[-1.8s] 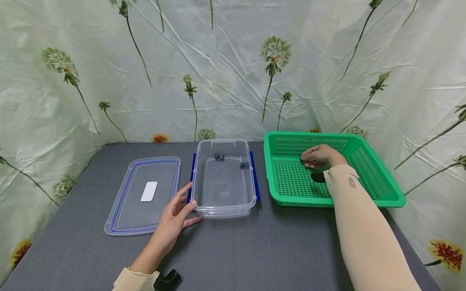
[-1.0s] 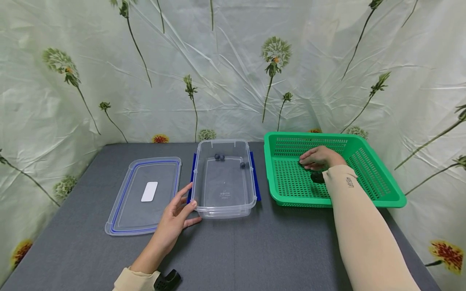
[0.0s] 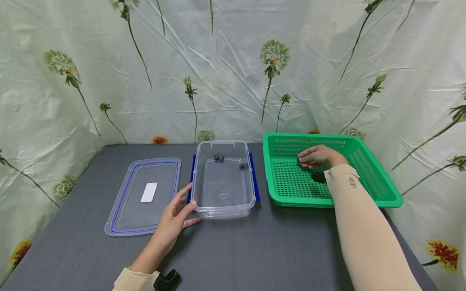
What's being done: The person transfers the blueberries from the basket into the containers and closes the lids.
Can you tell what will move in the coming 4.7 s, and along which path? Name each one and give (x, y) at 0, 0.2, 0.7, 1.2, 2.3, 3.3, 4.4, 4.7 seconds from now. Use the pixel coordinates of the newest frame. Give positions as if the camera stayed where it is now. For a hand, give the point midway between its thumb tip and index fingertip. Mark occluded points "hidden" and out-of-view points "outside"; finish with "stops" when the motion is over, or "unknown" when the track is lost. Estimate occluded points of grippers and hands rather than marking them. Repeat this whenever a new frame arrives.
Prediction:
blueberry: (299, 160) (297, 158) (292, 152) (289, 148) (269, 138) (246, 142) (232, 157) (232, 157)
right hand: (298, 159) (296, 158) (291, 152) (288, 149) (269, 138) (245, 142) (232, 145) (237, 143)

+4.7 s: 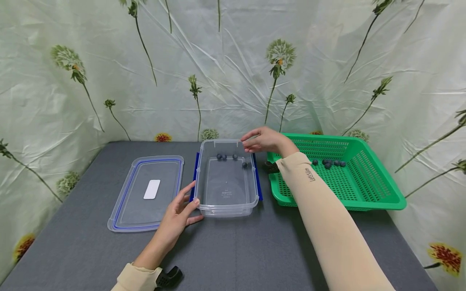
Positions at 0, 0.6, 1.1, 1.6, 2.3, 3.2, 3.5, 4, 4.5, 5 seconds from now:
blueberry: (315, 162) (315, 162) (315, 162) (315, 162) (315, 162) (315, 162) (315, 162) (314, 164) (311, 162) (304, 151)
right hand: (241, 142) (256, 139) (270, 138) (285, 139) (303, 147) (314, 160) (316, 162) (313, 165) (309, 163) (302, 152)

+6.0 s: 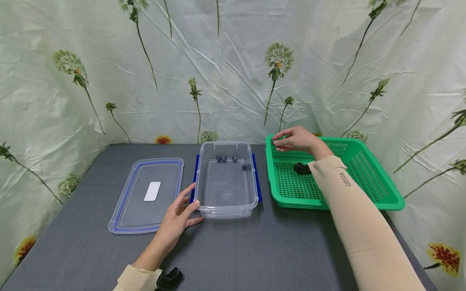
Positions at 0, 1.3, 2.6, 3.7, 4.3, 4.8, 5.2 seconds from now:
blueberry: (273, 141) (228, 154) (211, 171) stops
right hand: (272, 142) (227, 155) (227, 153) (257, 142) (275, 140) (289, 142) (299, 145)

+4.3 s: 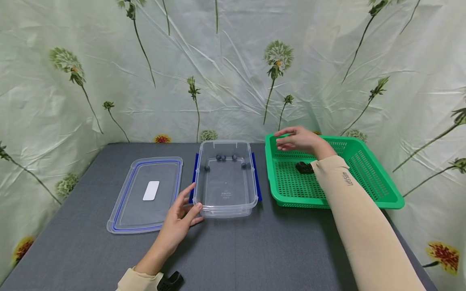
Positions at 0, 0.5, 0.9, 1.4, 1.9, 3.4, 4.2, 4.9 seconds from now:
blueberry: hidden hidden hidden hidden hidden (324, 167) (318, 159) (306, 150)
right hand: (275, 138) (288, 141) (298, 144) (311, 150) (320, 158) (323, 168) (317, 161) (305, 151)

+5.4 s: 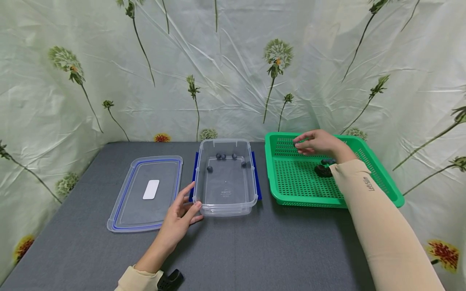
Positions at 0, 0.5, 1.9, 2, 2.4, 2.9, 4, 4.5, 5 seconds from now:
blueberry: (294, 144) (280, 141) (245, 146) (243, 147) (235, 158) (235, 168) stops
right hand: (294, 144) (279, 141) (244, 146) (242, 146) (235, 147) (237, 147) (253, 141) (267, 139) (280, 139)

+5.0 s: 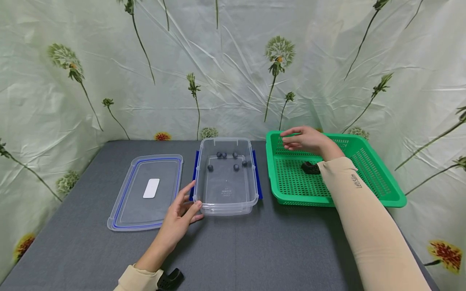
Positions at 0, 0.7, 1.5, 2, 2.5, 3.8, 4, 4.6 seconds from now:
blueberry: (325, 161) (325, 161) (325, 161) (325, 161) (325, 161) (322, 161) (320, 159) (308, 150)
right hand: (281, 138) (297, 141) (312, 150) (321, 156) (325, 160) (322, 162) (320, 159) (307, 150)

